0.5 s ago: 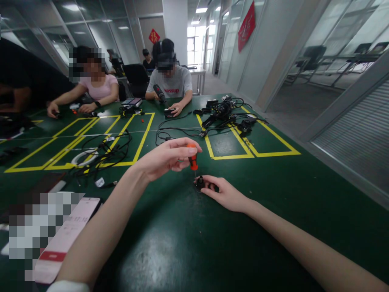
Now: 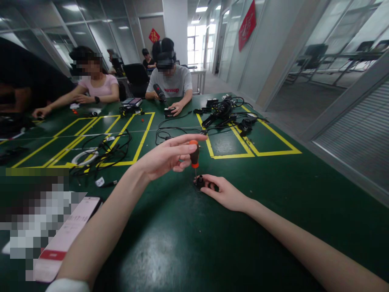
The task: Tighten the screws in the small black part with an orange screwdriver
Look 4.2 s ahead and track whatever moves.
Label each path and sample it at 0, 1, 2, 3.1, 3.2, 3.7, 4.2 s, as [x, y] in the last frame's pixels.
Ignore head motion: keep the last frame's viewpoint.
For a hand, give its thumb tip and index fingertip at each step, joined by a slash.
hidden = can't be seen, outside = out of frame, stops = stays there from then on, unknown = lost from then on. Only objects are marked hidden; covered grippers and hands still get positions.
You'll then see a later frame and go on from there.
left hand: [198, 150]/[203, 142] [198, 150]/[203, 141] [195, 136]/[203, 147] [202, 151]/[201, 148] [201, 148]/[200, 151] [204, 146]/[201, 144] [202, 137]/[199, 139]

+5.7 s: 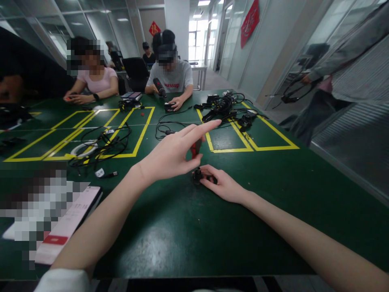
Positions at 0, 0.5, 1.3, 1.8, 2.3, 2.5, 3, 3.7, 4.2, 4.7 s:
left hand: [197, 156]/[220, 124] [195, 154]/[211, 141] [196, 151]/[214, 140] [201, 151]/[217, 138] [201, 151]/[221, 137] [202, 150]/[220, 134] [205, 151]/[211, 138] [204, 147]/[190, 148] [202, 152]/[220, 123] [210, 155]/[214, 136]

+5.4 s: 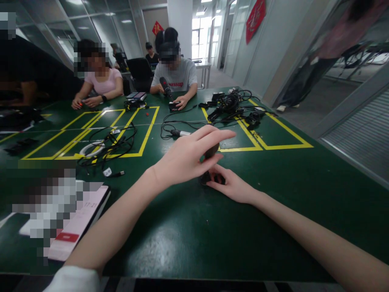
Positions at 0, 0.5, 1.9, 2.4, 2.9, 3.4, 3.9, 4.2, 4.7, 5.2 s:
orange and black screwdriver: [210, 152] [203, 153] stops
left hand: [216, 152]/[233, 137] [206, 151]/[225, 139] [209, 153]/[227, 140] [208, 152]/[229, 139] [210, 153]/[228, 140] [209, 152]/[228, 144] [212, 152]/[227, 142] [210, 151]/[227, 139] stops

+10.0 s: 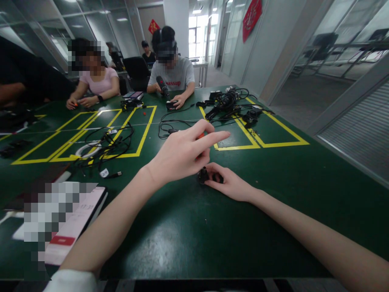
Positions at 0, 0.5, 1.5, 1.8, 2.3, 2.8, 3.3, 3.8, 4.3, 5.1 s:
left hand: [205, 148]/[225, 136] [207, 149]/[221, 141] [205, 148]/[222, 141] [204, 150]/[222, 140] [206, 147]/[219, 137] [208, 148]/[219, 136] [209, 149]/[218, 131] [203, 148]/[213, 132] [210, 149]/[212, 137] [206, 152]/[219, 129]

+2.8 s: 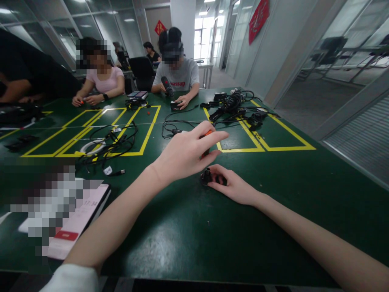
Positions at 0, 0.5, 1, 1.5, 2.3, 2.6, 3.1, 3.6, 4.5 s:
left hand: [213, 149]/[225, 138] [214, 150]/[224, 133] [208, 149]/[218, 134] [215, 150]/[217, 138] [210, 153]/[224, 131] [211, 156]/[226, 134] [211, 156]/[228, 131] [213, 152]/[224, 136] [216, 131]/[213, 142]

